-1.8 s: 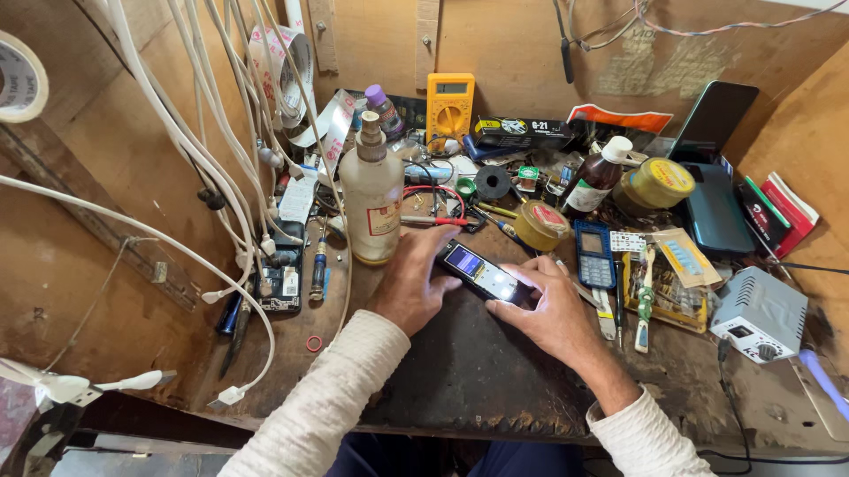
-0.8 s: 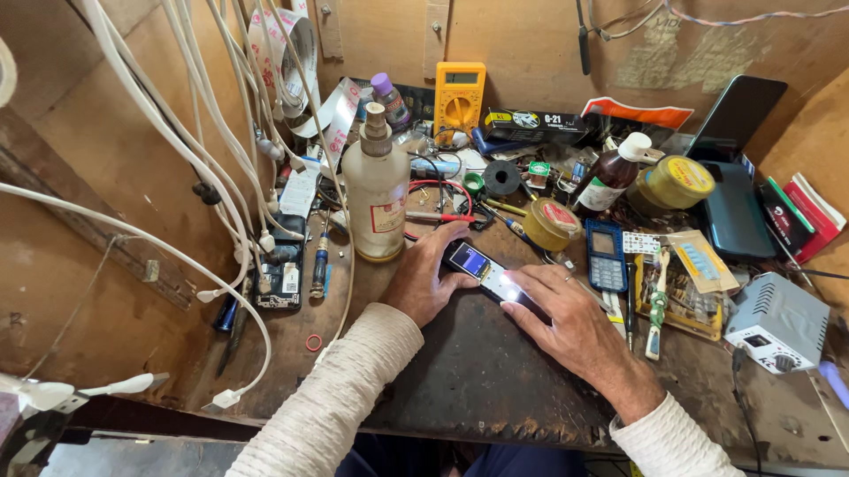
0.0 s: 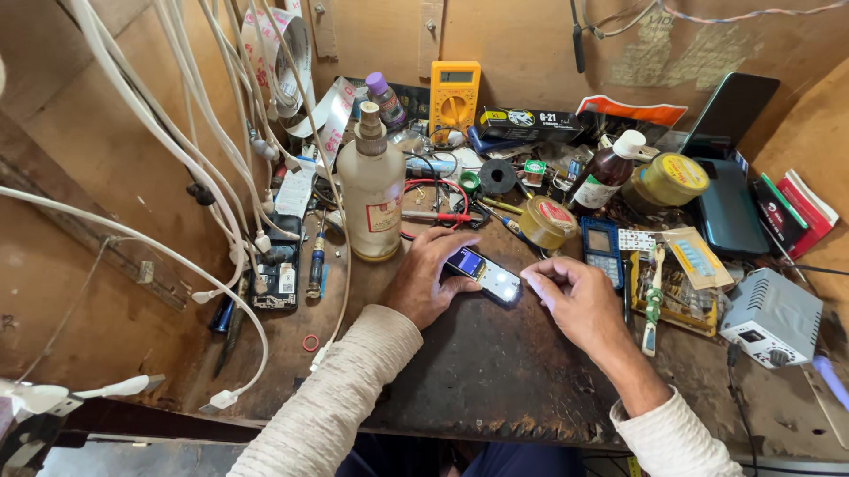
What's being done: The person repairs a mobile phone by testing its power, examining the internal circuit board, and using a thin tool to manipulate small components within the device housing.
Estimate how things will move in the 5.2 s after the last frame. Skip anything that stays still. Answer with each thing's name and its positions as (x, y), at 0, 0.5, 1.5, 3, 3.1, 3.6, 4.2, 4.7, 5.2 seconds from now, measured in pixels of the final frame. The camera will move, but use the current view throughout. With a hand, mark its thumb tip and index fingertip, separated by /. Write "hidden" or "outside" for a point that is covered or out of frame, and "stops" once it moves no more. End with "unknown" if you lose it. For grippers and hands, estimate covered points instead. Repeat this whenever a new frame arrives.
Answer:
white keypad dome sheet: (500, 282) (500, 282) (498, 282) (520, 245) (533, 244) (525, 269) (511, 265) (523, 266) (529, 272)
left hand: (477, 287)/(477, 237) (478, 287)/(474, 238) (473, 286)/(474, 233) (474, 290)/(469, 223) (476, 289)/(471, 223) (465, 246)/(462, 236) (490, 258)/(492, 269) (503, 244)/(483, 231) (477, 228)/(469, 213)
right hand: (530, 279)/(530, 276) (527, 276)/(526, 275) (511, 262)/(518, 267) (536, 233)/(538, 229) (547, 234)/(549, 229) (530, 271)/(540, 254) (535, 267)/(533, 261) (541, 270)/(536, 273) (545, 276)/(542, 275)

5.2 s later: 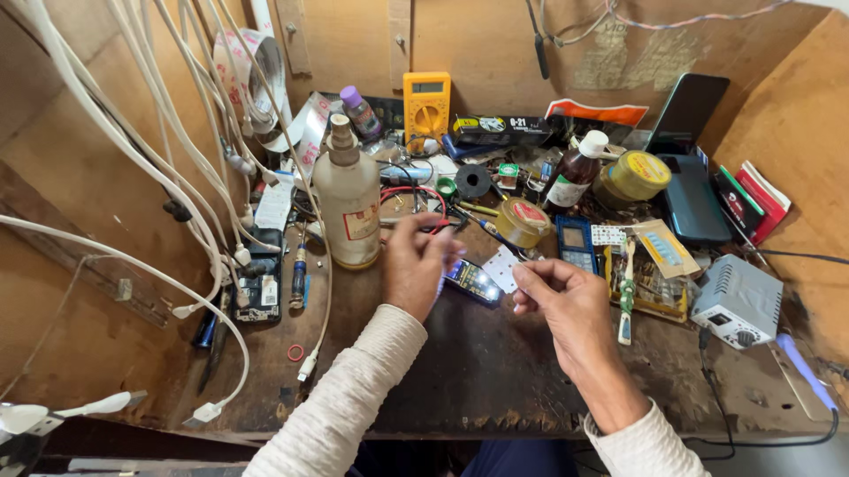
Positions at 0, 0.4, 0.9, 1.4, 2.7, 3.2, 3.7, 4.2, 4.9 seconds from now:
white keypad dome sheet: (503, 269) (480, 244) (462, 211) (441, 220) (435, 220) (435, 223) (436, 223) (435, 221) (447, 204)
white and green toothbrush: (626, 291) (633, 294) (652, 265) (528, 290) (512, 305) (511, 299) (500, 289) (514, 302) (612, 264)
left hand: (452, 230)/(445, 217) (473, 241)/(463, 239) (466, 285)/(455, 205) (456, 291)/(435, 213) (455, 292)/(432, 216) (454, 293)/(431, 215) (455, 293)/(432, 216) (455, 291)/(431, 214) (454, 277)/(445, 198)
right hand: (519, 272)/(517, 272) (620, 250)/(634, 256) (632, 267)/(651, 268) (511, 293)/(508, 266) (501, 316)/(483, 280) (509, 309)/(498, 275) (492, 298)/(476, 264) (509, 312)/(493, 279) (539, 273)/(554, 244)

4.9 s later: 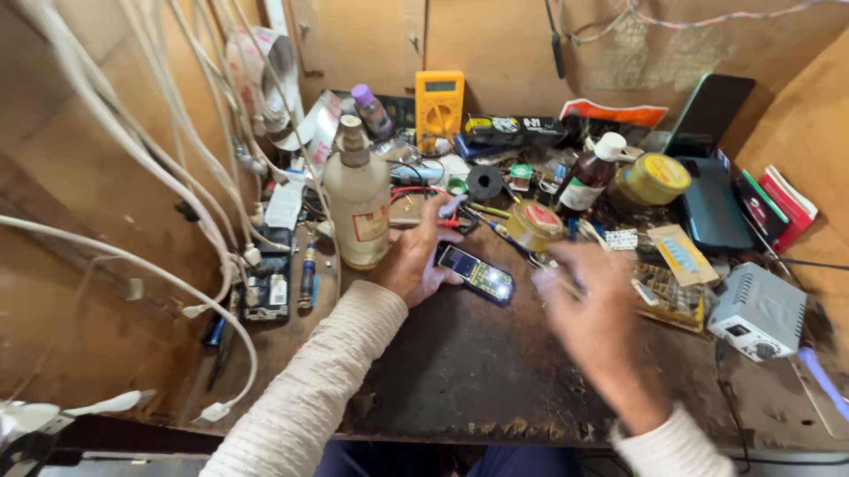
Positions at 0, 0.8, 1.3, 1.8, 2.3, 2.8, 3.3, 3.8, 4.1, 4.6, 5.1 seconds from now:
white keypad dome sheet: (451, 205) (465, 249) (480, 276) (488, 276) (479, 279) stops
white and green toothbrush: (621, 268) (607, 257) stops
left hand: (458, 280)/(449, 199) (449, 233)/(462, 266) (454, 221)/(464, 265) (441, 261)/(441, 271) (449, 346)/(457, 292) (446, 333)/(448, 275) (485, 313)/(427, 225) (487, 336)/(445, 265) (488, 344)/(456, 285) (488, 344)/(457, 285) (490, 348)/(462, 289)
right hand: (545, 277)/(560, 247) (517, 262)/(520, 250) (497, 264)/(501, 268) (502, 268)/(502, 279) (493, 269)/(497, 282) (494, 267)/(496, 279) (500, 266)/(501, 276) (496, 267)/(496, 276) stops

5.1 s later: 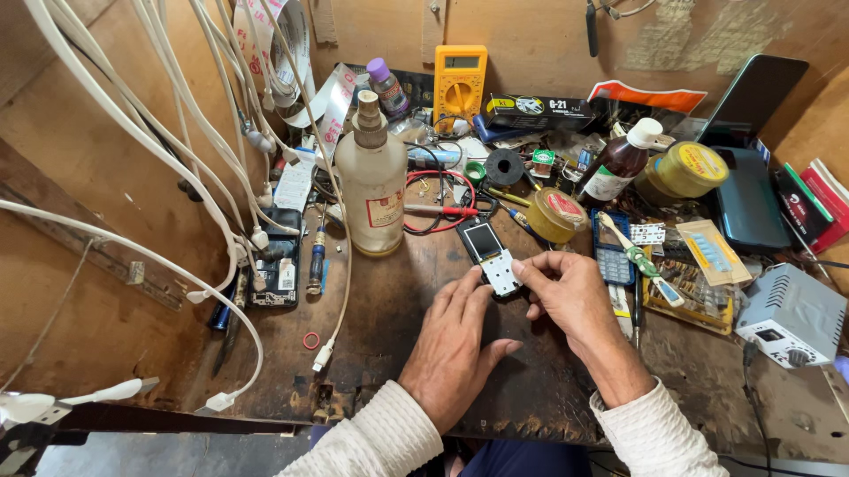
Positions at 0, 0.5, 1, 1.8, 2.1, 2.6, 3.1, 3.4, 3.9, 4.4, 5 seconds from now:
left hand: (510, 348)/(484, 285) (527, 360)/(500, 291) stops
right hand: (515, 266)/(517, 273) (514, 266)/(517, 274) (515, 265)/(517, 274) (514, 264)/(517, 274) (513, 265)/(516, 273) (514, 264)/(517, 275) (514, 265)/(519, 271) (514, 266)/(520, 273) (520, 266)/(528, 262) (526, 294)/(507, 260) (525, 296)/(509, 258)

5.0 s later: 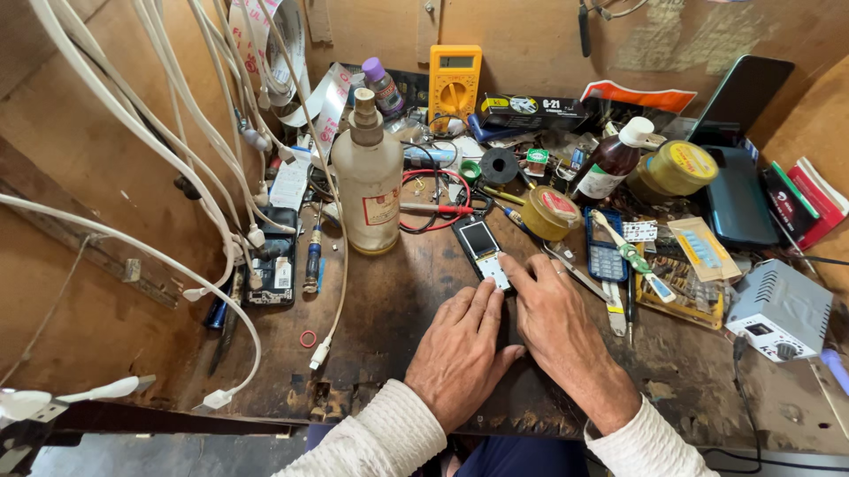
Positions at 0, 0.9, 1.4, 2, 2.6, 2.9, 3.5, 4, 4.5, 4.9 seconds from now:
left hand: (518, 353)/(492, 287) (521, 356)/(492, 286) (522, 353)/(495, 285) (479, 290)/(450, 235) (486, 293)/(442, 212) (497, 307)/(447, 206) (496, 299)/(449, 210) stops
right hand: (521, 291)/(504, 254) (538, 295)/(511, 259) (559, 293)/(541, 267) (508, 296)/(508, 268) (511, 293)/(509, 267) (511, 294)/(510, 264) (510, 290)/(504, 259) stops

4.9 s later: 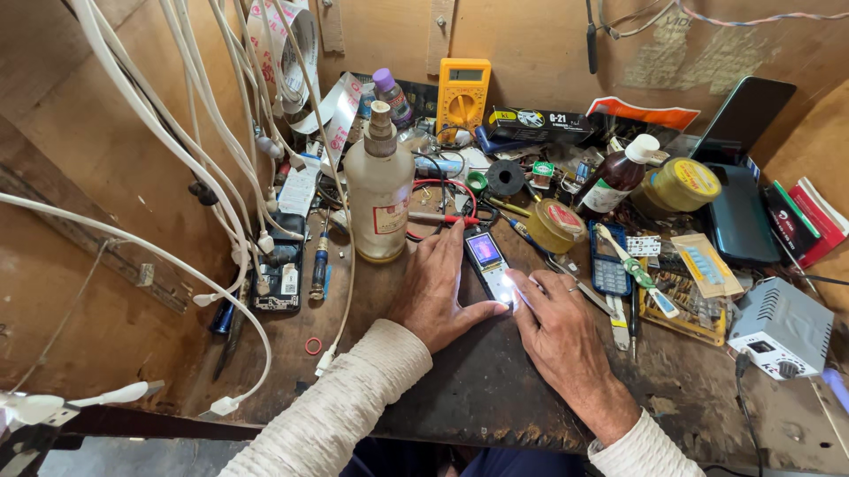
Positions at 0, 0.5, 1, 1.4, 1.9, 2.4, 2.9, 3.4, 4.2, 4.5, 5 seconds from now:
right hand: (517, 300)/(510, 270) (517, 300)/(510, 270) (517, 300)/(510, 269) (517, 300)/(510, 274) (507, 309)/(493, 276) (505, 309)/(491, 276) (505, 309)/(491, 277) (526, 300)/(520, 275) (517, 325)/(511, 302) stops

